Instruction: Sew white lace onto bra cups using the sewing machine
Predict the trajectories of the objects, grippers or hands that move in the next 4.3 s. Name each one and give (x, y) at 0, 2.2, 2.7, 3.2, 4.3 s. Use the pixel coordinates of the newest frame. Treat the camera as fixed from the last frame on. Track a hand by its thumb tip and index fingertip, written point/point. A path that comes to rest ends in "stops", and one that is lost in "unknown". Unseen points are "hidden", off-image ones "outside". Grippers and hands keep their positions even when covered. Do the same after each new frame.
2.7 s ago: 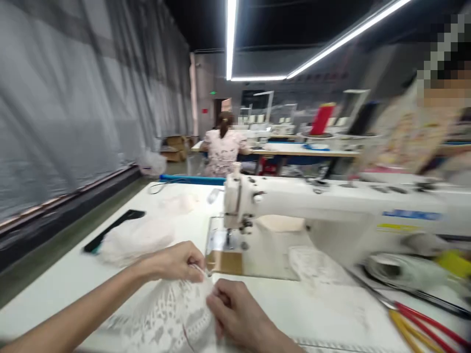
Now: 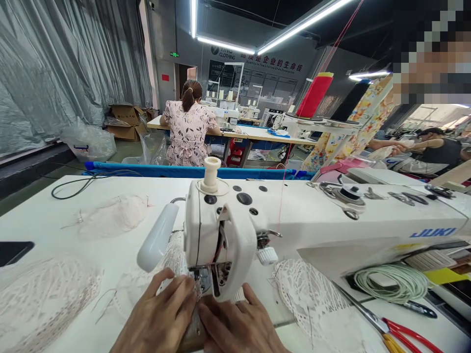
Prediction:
right hand: (202, 337)/(203, 305) (214, 297)/(207, 285) (213, 297)/(213, 296) (211, 297)/(211, 296) (199, 331)/(197, 305)

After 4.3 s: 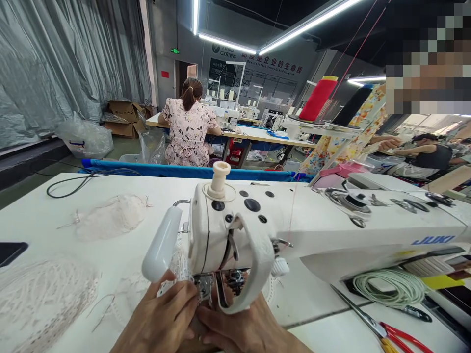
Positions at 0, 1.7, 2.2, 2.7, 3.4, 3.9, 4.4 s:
right hand: (200, 338)/(198, 310) (217, 306)/(214, 299) (216, 303)/(218, 301) (217, 296)/(220, 302) (216, 295)/(218, 296) (215, 295)/(219, 298) (216, 298)/(215, 295)

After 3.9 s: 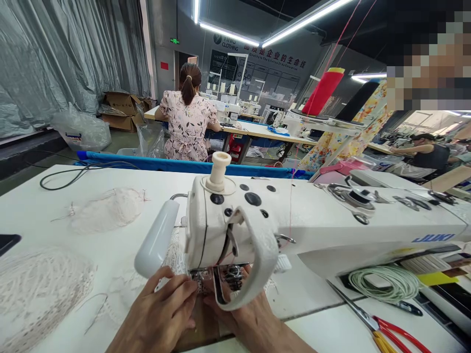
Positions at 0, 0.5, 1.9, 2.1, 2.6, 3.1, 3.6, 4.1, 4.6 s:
white lace bra cup with sheer mesh: (179, 263) (178, 262) (176, 261) (176, 260) (176, 260) (175, 261) (176, 261) (178, 256) outside
left hand: (202, 311)/(200, 292) (202, 315)/(200, 296) (201, 312)/(199, 297) (201, 310)/(199, 295) (200, 311)/(197, 295) (201, 308)/(197, 291) (207, 309)/(201, 295) (192, 288)/(191, 284) unknown
right hand: (213, 290)/(217, 293) (214, 292)/(212, 289) (214, 292)/(216, 290) (215, 290)/(217, 291) (216, 288)/(215, 288) (200, 319)/(201, 303) (201, 321)/(201, 302) (210, 308)/(219, 294) outside/(227, 342)

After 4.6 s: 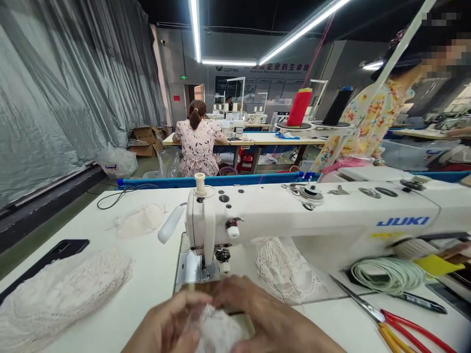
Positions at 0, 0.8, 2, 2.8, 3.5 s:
white lace bra cup with sheer mesh: (215, 329) (207, 292) (207, 281) (200, 285) (201, 286)
right hand: (222, 346)/(222, 305) (201, 304)/(214, 282) (206, 312)/(212, 311) (209, 321)/(204, 277) (202, 299)/(211, 276)

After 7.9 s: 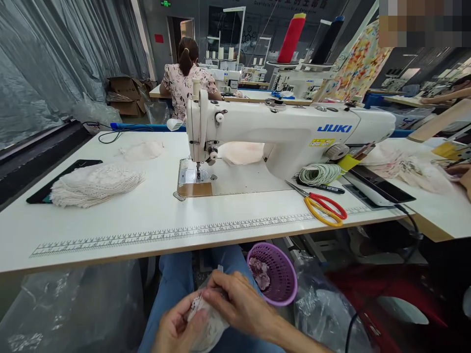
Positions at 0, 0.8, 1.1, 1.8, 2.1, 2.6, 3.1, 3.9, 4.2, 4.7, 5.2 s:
white lace bra cup with sheer mesh: (206, 322) (204, 325) (194, 328) (196, 337) (193, 336) (197, 340) (194, 337) (200, 335) (203, 334) (203, 334) (206, 337)
right hand: (205, 293)/(210, 298) outside/(200, 291) (205, 349)/(198, 306) (220, 344)/(214, 331) (216, 339)/(212, 330) (222, 346)/(211, 336) (216, 346)/(209, 336) (217, 341)/(211, 331) (220, 337)/(216, 330) (217, 342)/(215, 334) (223, 352)/(215, 339)

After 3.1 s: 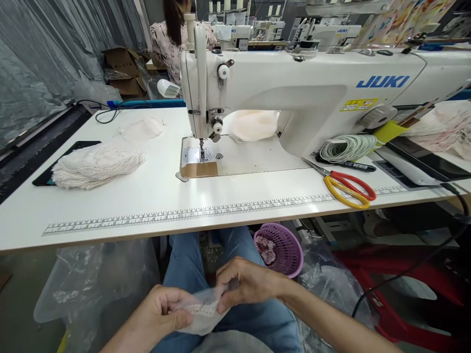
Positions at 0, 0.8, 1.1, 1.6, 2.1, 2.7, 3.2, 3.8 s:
white lace bra cup with sheer mesh: (200, 312) (206, 309) (210, 309) (209, 309) (212, 312) (209, 318) (206, 320) (207, 315)
left hand: (201, 311)/(205, 317) (203, 321)/(205, 313) (204, 316)/(204, 317) (198, 312)/(190, 319) (210, 317)/(214, 324) (213, 329)/(210, 330) (206, 319)/(204, 330) (197, 317)/(195, 326)
right hand: (222, 324)/(215, 311) (223, 318)/(218, 306) (225, 315)/(223, 305) (223, 319)/(221, 309) (229, 329)/(221, 314) (226, 332)/(218, 319) (227, 333)/(222, 318) (230, 315)/(220, 311)

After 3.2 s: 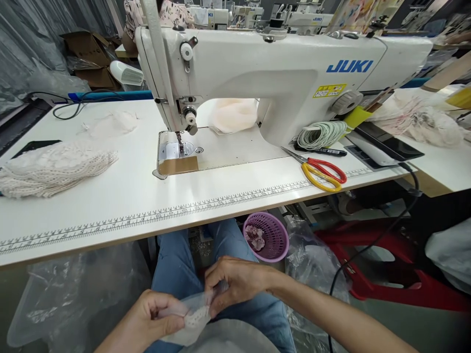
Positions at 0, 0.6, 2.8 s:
right hand: (212, 328)/(208, 313) (214, 309)/(206, 306) (214, 291)/(202, 291)

